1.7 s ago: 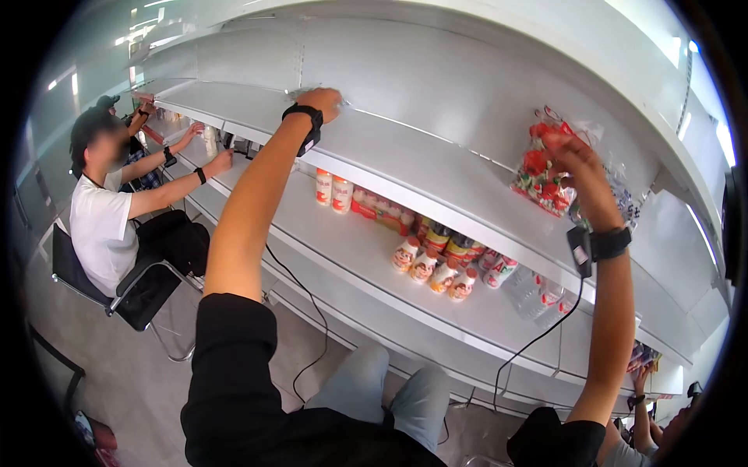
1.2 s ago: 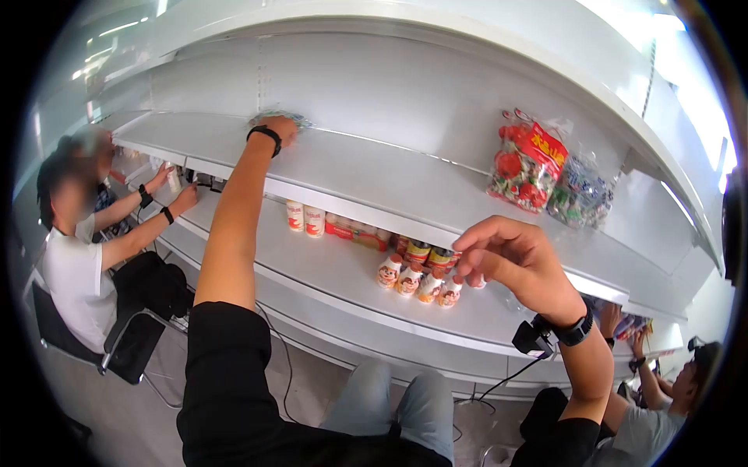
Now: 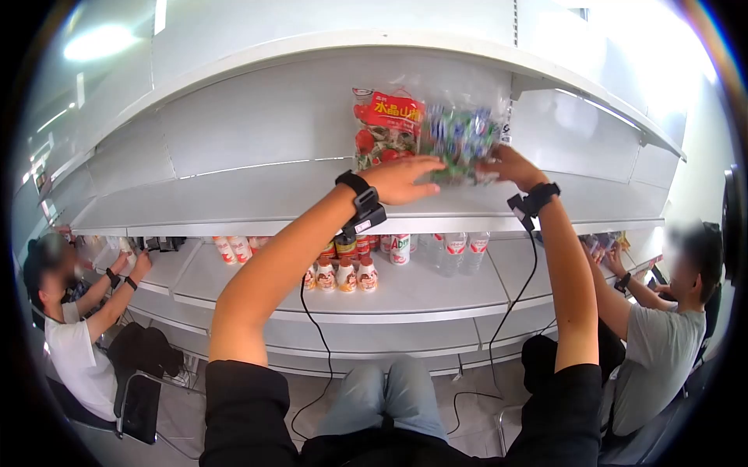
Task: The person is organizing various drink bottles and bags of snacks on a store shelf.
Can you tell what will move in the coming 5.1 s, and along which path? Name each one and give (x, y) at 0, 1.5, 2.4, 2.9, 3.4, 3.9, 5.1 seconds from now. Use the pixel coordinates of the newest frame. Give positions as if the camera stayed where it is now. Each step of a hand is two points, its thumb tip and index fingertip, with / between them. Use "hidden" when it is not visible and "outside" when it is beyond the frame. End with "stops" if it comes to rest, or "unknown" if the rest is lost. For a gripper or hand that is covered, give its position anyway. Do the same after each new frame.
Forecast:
clear green snack bag with blue lettering: (459, 140) (456, 146) (456, 146) (456, 146) (452, 151) (501, 243) (410, 343)
left hand: (435, 191)/(442, 166) (332, 324)/(331, 313) (338, 324)/(333, 313) (336, 323)/(331, 313) (334, 323)/(329, 313) (345, 325)/(336, 309) (387, 365)/(384, 351)
right hand: (479, 169)/(483, 149) (418, 317)/(421, 303) (417, 321)/(416, 308) (480, 170)/(492, 141) (460, 172)/(472, 169) (516, 274)/(516, 263) (429, 360)/(432, 346)

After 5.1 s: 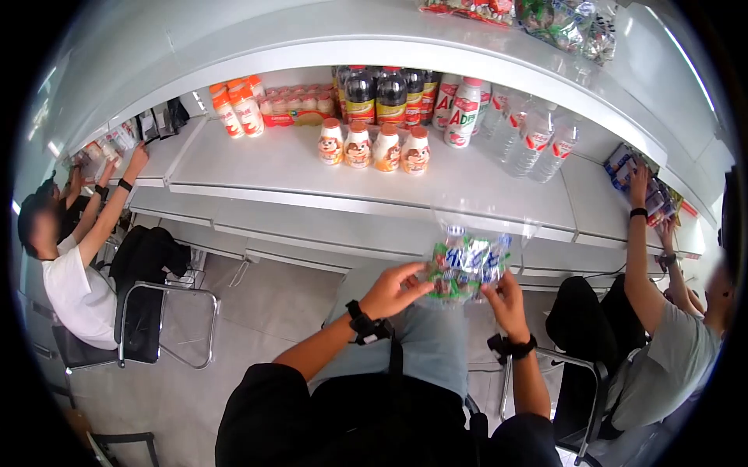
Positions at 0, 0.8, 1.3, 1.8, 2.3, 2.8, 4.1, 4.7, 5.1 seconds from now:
clear green snack bag with blue lettering: (467, 262) (471, 125) (464, 116) stops
clear green snack bag with blue lettering: (552, 19) (552, 19) (552, 19) (552, 19) (560, 11) (561, 11) (473, 147) (467, 142) (479, 136)
left hand: (430, 287)/(428, 265) (463, 192)/(458, 156) (466, 208)/(469, 182) outside (546, 3)/outside (566, 17)/(548, 2) (441, 187)/(439, 164) (446, 199)/(450, 175) (443, 198)/(445, 173)
right hand: (482, 287)/(489, 268) (478, 176)/(496, 149) (479, 187)/(483, 167) (607, 13)/(603, 11) (577, 24)/(574, 20) (565, 21)/(579, 33) (479, 177)/(501, 157) (468, 176)/(503, 155) (479, 177)/(514, 159)

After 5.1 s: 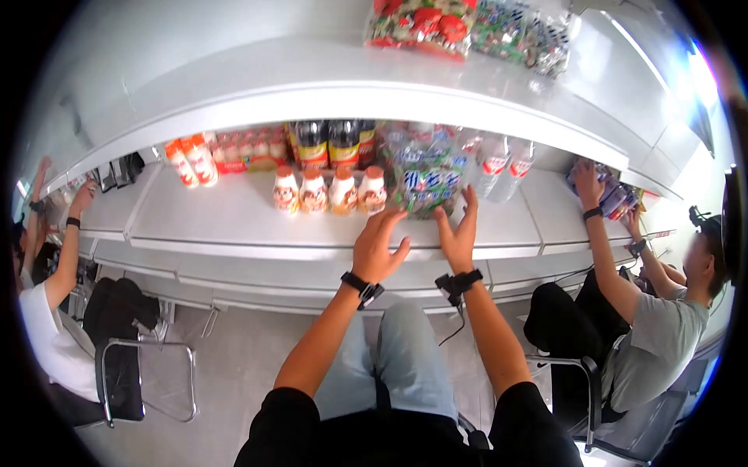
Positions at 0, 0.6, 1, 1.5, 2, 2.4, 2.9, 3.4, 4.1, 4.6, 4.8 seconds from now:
clear green snack bag with blue lettering: (500, 29) (500, 29) (506, 10) (499, 20) (513, 21) (565, 45) (529, 243) (433, 203) (435, 194) stops
left hand: (405, 237)/(404, 213) (568, 210)/(583, 182) outside (541, 22)/outside (546, 23)/outside (559, 8)/outside (470, 302)/(471, 257) (390, 229)/(386, 211) (397, 217)/(386, 206) (399, 219)/(388, 210) (401, 224)/(388, 206)
right hand: (439, 211)/(472, 188) (611, 57)/(590, 35) (548, 5)/(540, 7) (531, 14)/(522, 15) (520, 16)/(520, 19) (601, 21)/(595, 11) (579, 229)/(579, 203) (461, 213)/(468, 197) (446, 227)/(457, 208) (447, 221)/(460, 203) (449, 221)/(461, 203)

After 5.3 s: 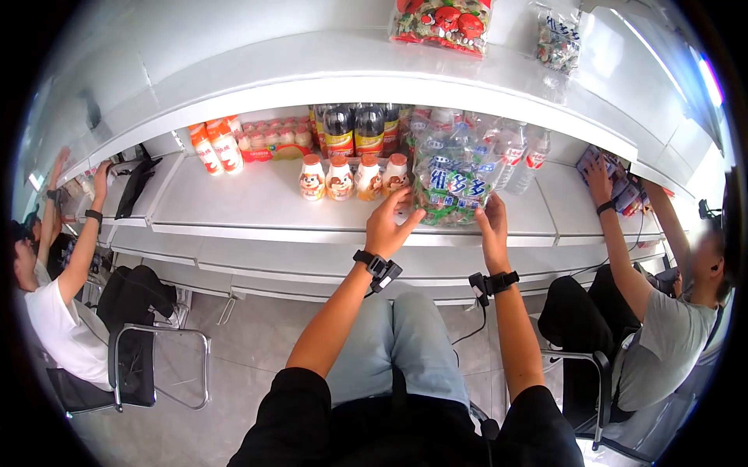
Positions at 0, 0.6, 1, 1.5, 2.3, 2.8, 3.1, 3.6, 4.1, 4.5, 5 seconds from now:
right hand: (478, 209)/(489, 192) (630, 301)/(630, 242) (626, 378)/(648, 328) (639, 397)/(665, 354) (646, 365)/(664, 323) (623, 388)/(644, 353) (655, 365)/(677, 325) (654, 130)/(640, 104) outside (475, 17)/(475, 20) (453, 19)/(470, 34)

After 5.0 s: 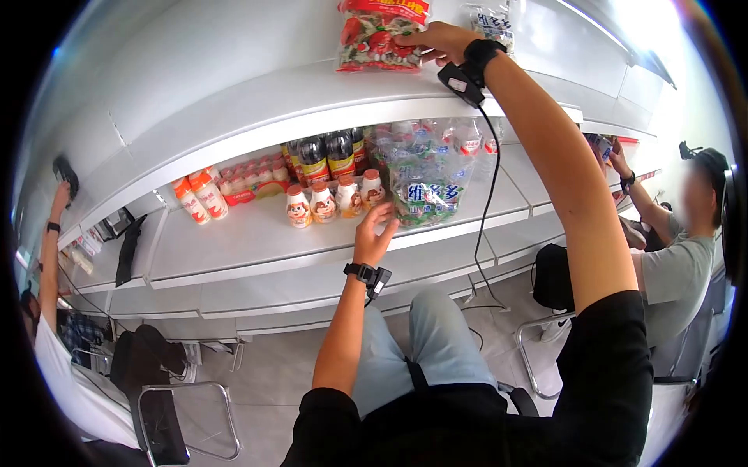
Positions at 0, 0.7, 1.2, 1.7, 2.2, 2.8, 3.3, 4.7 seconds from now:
red hawthorn candy bag: (382, 32) (491, 62) (518, 213) (493, 163) (501, 152) stops
left hand: (398, 222)/(390, 205) (390, 231)/(386, 219) (490, 262)/(479, 232) (480, 193)/(465, 170) (526, 257)/(540, 215) outside (352, 6)/(322, 7) outside
right hand: (395, 42)/(411, 50) (532, 73)/(528, 47) (539, 240)/(550, 213) (508, 185)/(522, 164) (540, 185)/(540, 170) outside (402, 2)/(406, 9) outside

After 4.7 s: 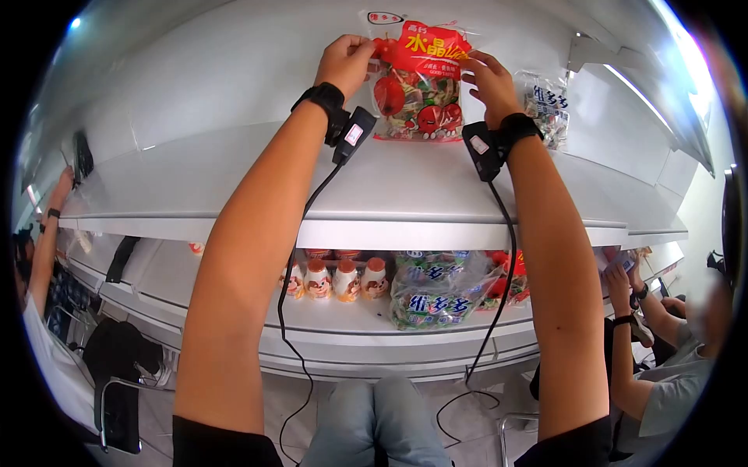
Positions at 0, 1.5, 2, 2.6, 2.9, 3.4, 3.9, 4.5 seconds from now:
red hawthorn candy bag: (418, 82) (430, 90) (554, 194) (533, 269) (519, 273) (516, 272) (510, 263) (518, 274)
left hand: (373, 43)/(373, 46) (376, 41)/(374, 48) (595, 161)/(587, 154) (519, 272)/(513, 264) (509, 300)/(495, 263) (495, 351)/(507, 325) (486, 331)/(501, 307) (479, 351)/(494, 325)
right hand: (462, 61)/(465, 55) (503, 87)/(494, 83) (676, 206)/(663, 197) (586, 276)/(580, 272) (544, 299)/(561, 279) (523, 318)/(534, 299) (505, 307)/(527, 285) (504, 328)/(544, 302)

